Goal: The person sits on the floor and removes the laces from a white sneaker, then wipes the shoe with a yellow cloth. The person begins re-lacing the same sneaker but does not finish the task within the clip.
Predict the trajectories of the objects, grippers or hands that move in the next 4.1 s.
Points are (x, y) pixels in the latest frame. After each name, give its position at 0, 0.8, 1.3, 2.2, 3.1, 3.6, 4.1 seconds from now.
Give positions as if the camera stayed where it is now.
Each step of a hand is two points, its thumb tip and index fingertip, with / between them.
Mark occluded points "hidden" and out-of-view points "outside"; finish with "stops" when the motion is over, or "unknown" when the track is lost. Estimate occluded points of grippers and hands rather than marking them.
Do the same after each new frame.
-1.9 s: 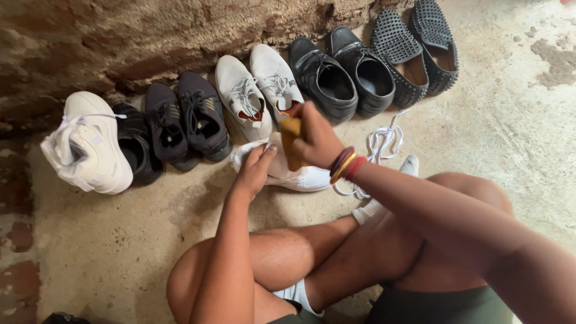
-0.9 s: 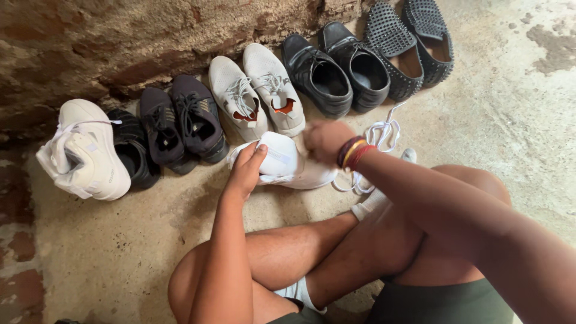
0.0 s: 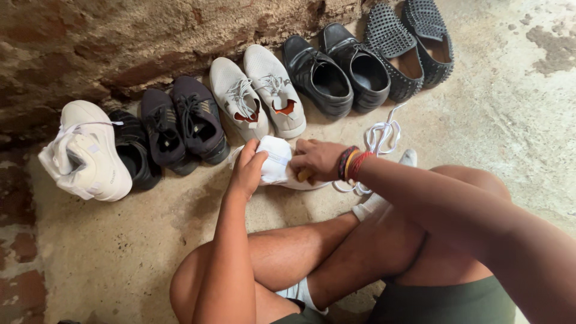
white high-top sneaker without laces: (283, 167) (276, 180) (270, 191) (277, 187) (271, 183) (280, 180) (274, 171)
yellow cloth: (305, 169) (316, 167) (254, 170) (256, 157) (289, 179) (294, 158) (271, 174)
left hand: (265, 153)/(271, 149) (264, 197)/(255, 192) (263, 205)/(255, 189) (257, 206)/(251, 190) (258, 193)/(258, 181) (271, 190)/(265, 194) (272, 189)/(268, 189)
right hand: (313, 180)/(300, 170) (326, 172)/(307, 161) (268, 181)/(250, 165) (259, 164)/(251, 156) (298, 190)/(294, 183) (296, 157)/(293, 152) (277, 182)/(270, 174)

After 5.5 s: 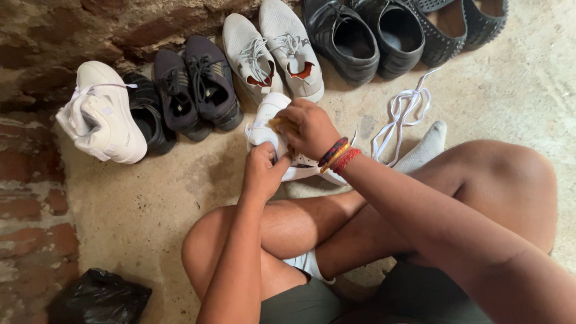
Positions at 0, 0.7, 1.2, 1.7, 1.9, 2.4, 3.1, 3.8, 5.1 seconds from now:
white high-top sneaker without laces: (286, 142) (286, 146) (286, 146) (289, 145) (285, 144) (286, 144) (287, 141) (288, 143) (288, 129)
yellow cloth: (282, 126) (283, 145) (285, 147) (294, 137) (283, 140) (277, 136) (288, 150) (279, 132) (334, 131)
left hand: (289, 156)/(277, 164) (287, 157)/(283, 158) (288, 158)/(283, 158) (287, 156)/(286, 149) (288, 156)/(285, 155) (290, 155)/(283, 158) (289, 157)/(281, 159) (291, 157)/(283, 160) (281, 152)/(282, 143)
right hand: (285, 130)/(280, 119) (285, 144)/(281, 134) (285, 146)/(281, 137) (296, 136)/(295, 125) (284, 145)/(281, 137) (284, 142)/(278, 134) (292, 151)/(285, 143) (286, 135)/(278, 127) (326, 135)/(330, 124)

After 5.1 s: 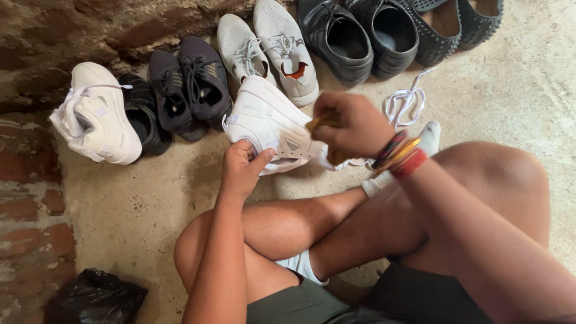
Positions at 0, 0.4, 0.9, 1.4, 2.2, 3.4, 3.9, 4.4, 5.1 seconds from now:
white high-top sneaker without laces: (279, 129) (274, 126) (277, 124) (277, 124) (273, 126) (271, 128) (275, 114) (270, 112) (273, 125)
yellow cloth: (325, 131) (296, 132) hidden hidden (280, 146) (279, 138) (346, 138) (298, 138) (273, 120)
left hand: (272, 152)/(273, 144) (275, 150)/(276, 143) (283, 153)/(270, 158) (285, 152)/(270, 159) (276, 154)/(263, 161) (274, 153)/(262, 160) (270, 150)/(266, 144) (279, 149)/(277, 147) (283, 151)/(274, 156)
right hand: (316, 136)/(320, 125) (294, 135)/(292, 125) (269, 128)/(265, 121) (274, 129)/(273, 126) (280, 140)/(279, 133) (279, 131)/(280, 128) (341, 125)/(339, 108) (301, 152)/(298, 126) (272, 127)/(268, 114)

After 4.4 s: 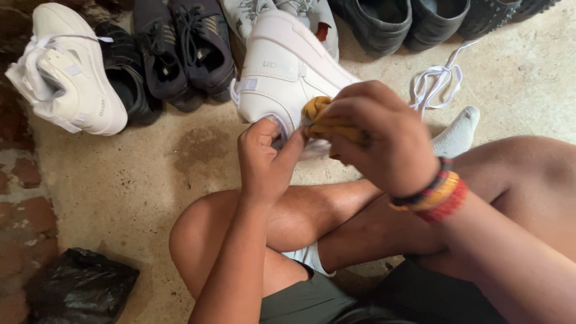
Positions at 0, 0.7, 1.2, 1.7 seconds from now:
white high-top sneaker without laces: (295, 86) (294, 101) (289, 102) (292, 109)
yellow cloth: (331, 120) (297, 96) (295, 109) (303, 128)
left hand: (303, 130)/(300, 128) (303, 131)/(293, 137) (298, 131)/(290, 135) (298, 135)/(283, 139)
right hand: (333, 137)/(333, 106) (295, 103)/(292, 88) (296, 121)/(291, 107) (302, 131)/(296, 116)

